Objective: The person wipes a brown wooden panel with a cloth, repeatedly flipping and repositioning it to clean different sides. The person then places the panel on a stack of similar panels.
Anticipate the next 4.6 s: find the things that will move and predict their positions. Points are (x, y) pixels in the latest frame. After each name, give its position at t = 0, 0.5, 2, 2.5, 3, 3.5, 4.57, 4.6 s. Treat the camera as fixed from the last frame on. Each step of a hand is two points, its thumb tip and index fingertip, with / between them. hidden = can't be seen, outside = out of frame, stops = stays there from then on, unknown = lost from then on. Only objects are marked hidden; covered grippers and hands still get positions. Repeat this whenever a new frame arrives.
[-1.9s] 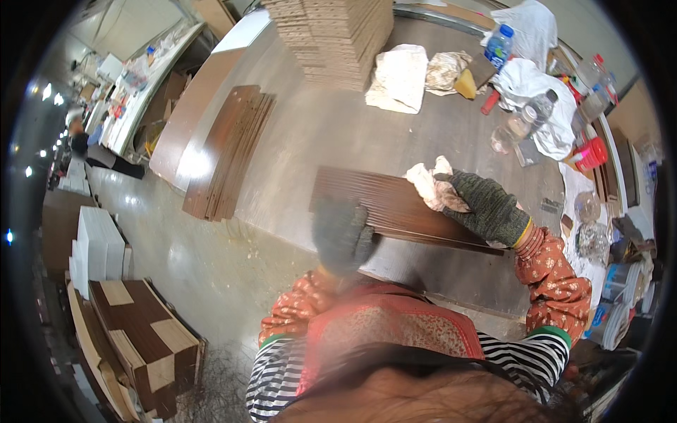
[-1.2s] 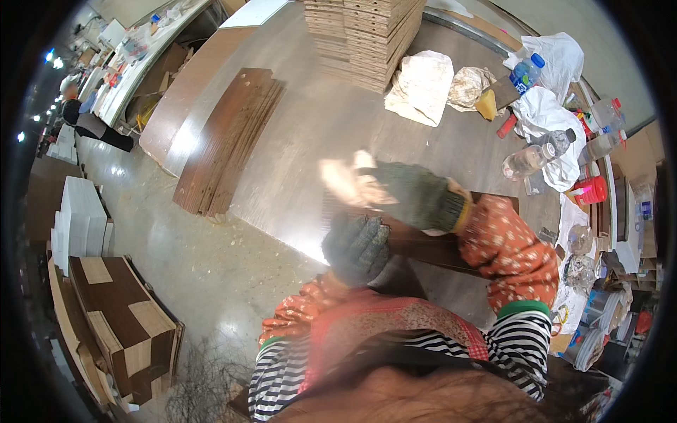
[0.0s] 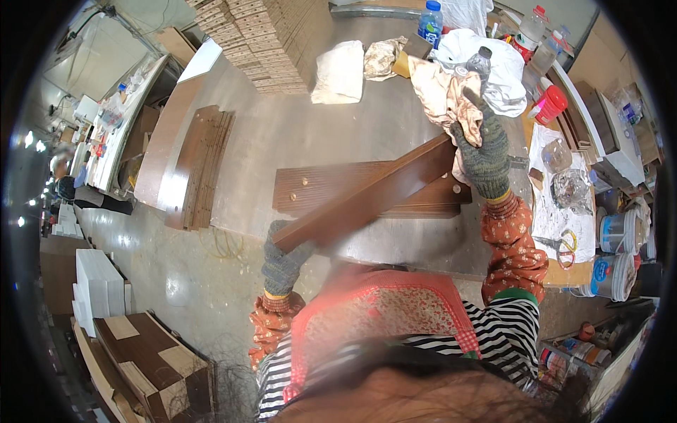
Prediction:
brown wooden panel: (368, 195) (406, 171) (372, 214) (368, 214) (346, 175) (348, 187) (342, 180) (340, 178)
stained beige cloth: (444, 95) (344, 201) (363, 178) (361, 180) (518, 75) (464, 93) stops
small clear plastic bottle: (452, 92) (452, 92) (452, 92) (452, 92) (452, 92) (449, 101) stops
left hand: (313, 246)/(297, 227) (317, 247)/(309, 225) (349, 254)/(348, 237) (346, 260)/(339, 234) (296, 261)/(293, 244) (302, 268)/(299, 257) (305, 254)/(305, 243) (306, 254)/(305, 242)
right hand: (450, 125)/(463, 94) (302, 247)/(272, 238) (382, 198)/(355, 188) (380, 190)/(365, 171) (521, 87)/(536, 79) (455, 88)/(455, 66) (471, 90)/(483, 76) (463, 90)/(474, 73)

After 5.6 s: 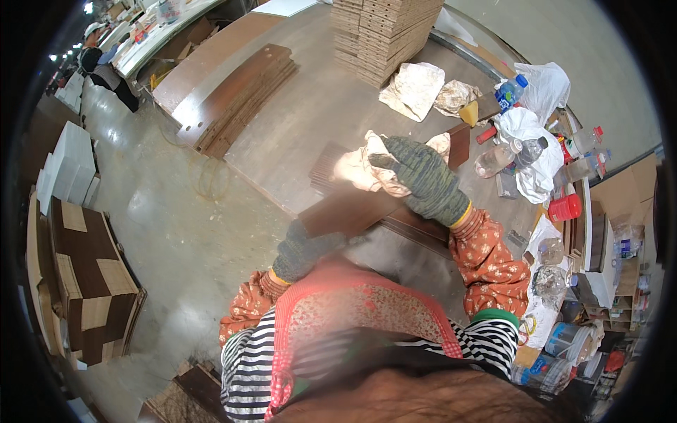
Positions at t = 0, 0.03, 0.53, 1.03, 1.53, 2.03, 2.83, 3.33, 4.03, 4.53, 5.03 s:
brown wooden panel: (372, 203) (372, 205) (368, 198) (353, 200) (363, 177) (374, 168) (361, 196) (354, 197) (389, 145) (413, 185) (413, 199)
stained beige cloth: (368, 167) (367, 169) (435, 133) (409, 139) (453, 114) (348, 169) (364, 169) (318, 163) (341, 188) (520, 191) (499, 227)
left hand: (348, 241)/(344, 207) (349, 242)/(346, 209) (326, 246)/(323, 236) (315, 242)/(303, 223) (301, 230)/(309, 224) (307, 237)/(317, 228) (317, 233)/(323, 205) (305, 228)/(312, 219) (272, 209)/(281, 187) (282, 206)/(283, 184) (314, 189)/(330, 165)
right hand: (375, 182)/(351, 160) (376, 179)/(354, 158) (442, 137)/(432, 126) (417, 147)/(408, 128) (447, 120)/(446, 103) (354, 182)/(351, 170) (364, 182)/(343, 155) (335, 178)/(319, 163) (366, 213)/(356, 183) (520, 197)/(526, 179) (500, 233)/(506, 220)

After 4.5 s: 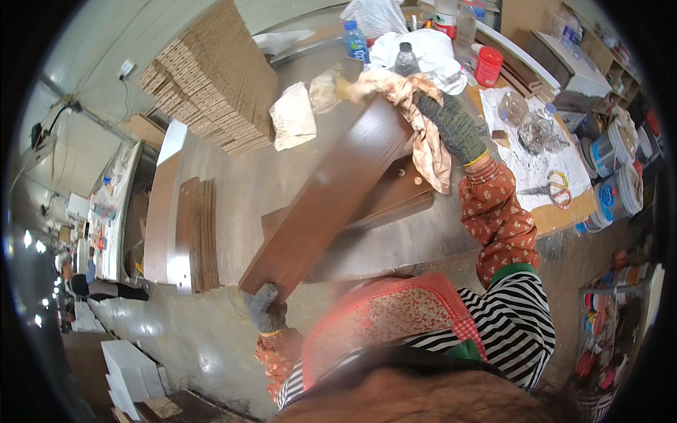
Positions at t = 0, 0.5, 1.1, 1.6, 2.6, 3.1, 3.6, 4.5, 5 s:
brown wooden panel: (330, 192) (344, 199) (308, 219) (325, 186) (348, 176) (350, 185) (349, 191) (356, 187) (345, 190)
stained beige cloth: (410, 106) (434, 146) (358, 180) (429, 122) (460, 174) (460, 174) (460, 174) (460, 174) hidden
small yellow-brown sanding sponge: (499, 136) (499, 136) (499, 136) (499, 136) (499, 136) (499, 136) (472, 126) (436, 136) (425, 140)
left hand: (270, 285)/(262, 270) (280, 256)/(276, 231) (265, 256)/(257, 238) (259, 248)/(246, 231) (317, 196)/(293, 181) (321, 203)/(299, 187) (347, 196)/(316, 183) (334, 201)/(309, 187) (330, 203)/(305, 188)
right hand: (418, 109)/(409, 91) (438, 150)/(435, 135) (347, 196)/(336, 180) (434, 126)/(425, 123) (484, 139)/(486, 127) (492, 139)/(500, 120) (482, 116)/(481, 97) (442, 144)/(439, 126) (422, 150)/(424, 122)

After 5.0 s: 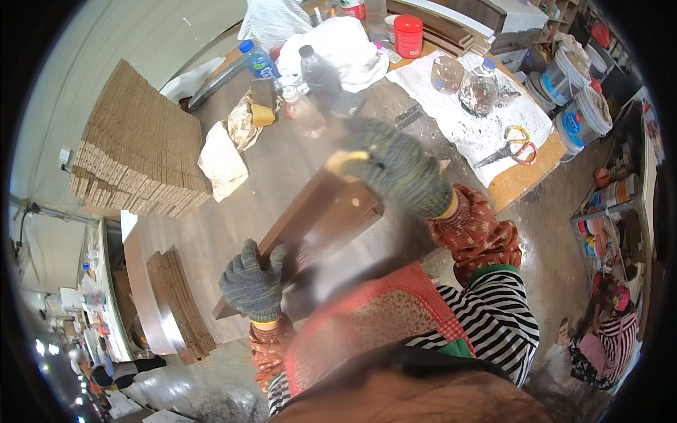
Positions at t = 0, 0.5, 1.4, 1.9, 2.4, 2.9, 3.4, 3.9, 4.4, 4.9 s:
brown wooden panel: (288, 231) (289, 233) (290, 227) (286, 223) (283, 231) (287, 221) (278, 240) (289, 231) (292, 243) (237, 284)
stained beige cloth: hidden hidden (382, 149) (332, 124) (328, 150) (342, 126) (313, 153) (341, 131) (387, 201) (359, 195)
small yellow-brown sanding sponge: (346, 163) (352, 151) (385, 109) stops
left hand: (278, 249)/(249, 243) (283, 250)/(253, 245) (283, 247)/(254, 244) (284, 244)/(256, 245) (284, 248)/(255, 245) (284, 245)/(257, 244) (289, 246)/(262, 244) (292, 239)/(268, 240) (279, 270)/(269, 254) (227, 298)/(184, 329)
right hand: (346, 172)/(339, 141) (363, 159)/(353, 147) (369, 137)/(363, 118) (362, 156)/(344, 135) (341, 166)/(319, 152) (357, 151)/(335, 129) (333, 185)/(308, 151) (367, 143)/(342, 127) (376, 178)/(349, 150) (312, 244)/(280, 236)

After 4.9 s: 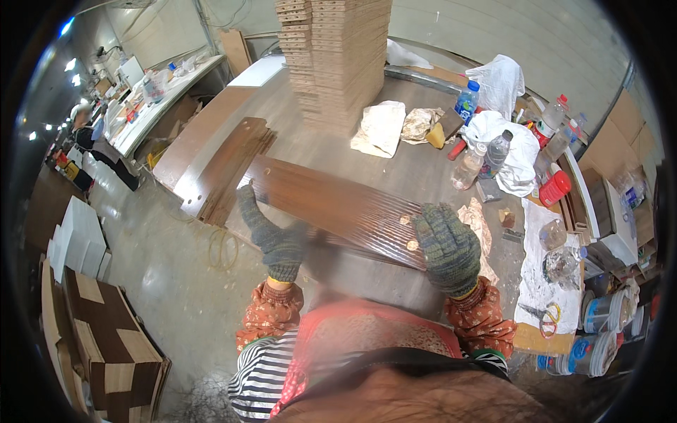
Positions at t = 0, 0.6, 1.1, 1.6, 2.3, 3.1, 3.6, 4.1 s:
brown wooden panel: (338, 209) (282, 168) (244, 144) (231, 150) (220, 150) (215, 162) (222, 165) (223, 173)
left hand: (303, 208)/(244, 187) (291, 182)/(296, 171) (258, 184)/(263, 171) (244, 188)/(255, 174) (230, 178)/(235, 163) (206, 157)/(216, 151) (214, 154)/(227, 150) (214, 170)/(222, 164)
right hand: (421, 243)/(414, 217) (357, 242)/(344, 219) (293, 166)/(290, 140) (249, 123)/(243, 94) (246, 210)/(240, 188) (252, 194)/(260, 182) (252, 194)/(247, 177) (229, 227)/(222, 211)

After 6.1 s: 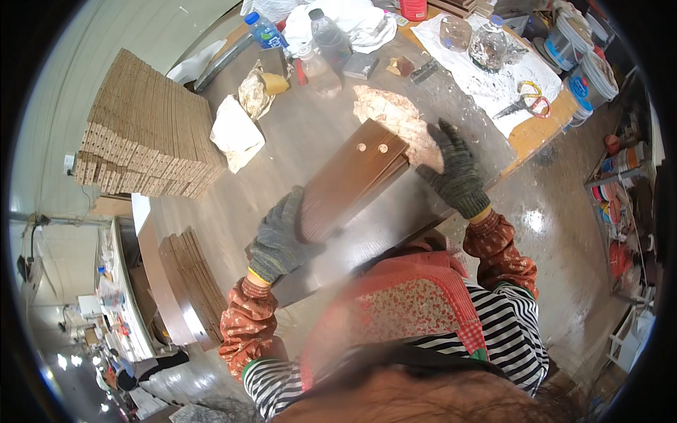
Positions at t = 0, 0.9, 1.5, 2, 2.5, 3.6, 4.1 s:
stained beige cloth: (400, 122) (323, 140) (285, 216) (248, 242) (286, 201) (231, 226) (226, 237)
left hand: (320, 245)/(296, 189) (334, 185)/(335, 164) (312, 218)/(279, 212) (260, 253)/(228, 253) (320, 210)/(294, 189) (256, 245)/(222, 228) (339, 230)/(304, 189)
right hand: (424, 165)/(432, 126) (336, 175)/(306, 147) (367, 148)/(354, 133) (355, 156)/(344, 140) (363, 152)/(347, 143) (386, 94)/(380, 77) (386, 72)/(387, 55)

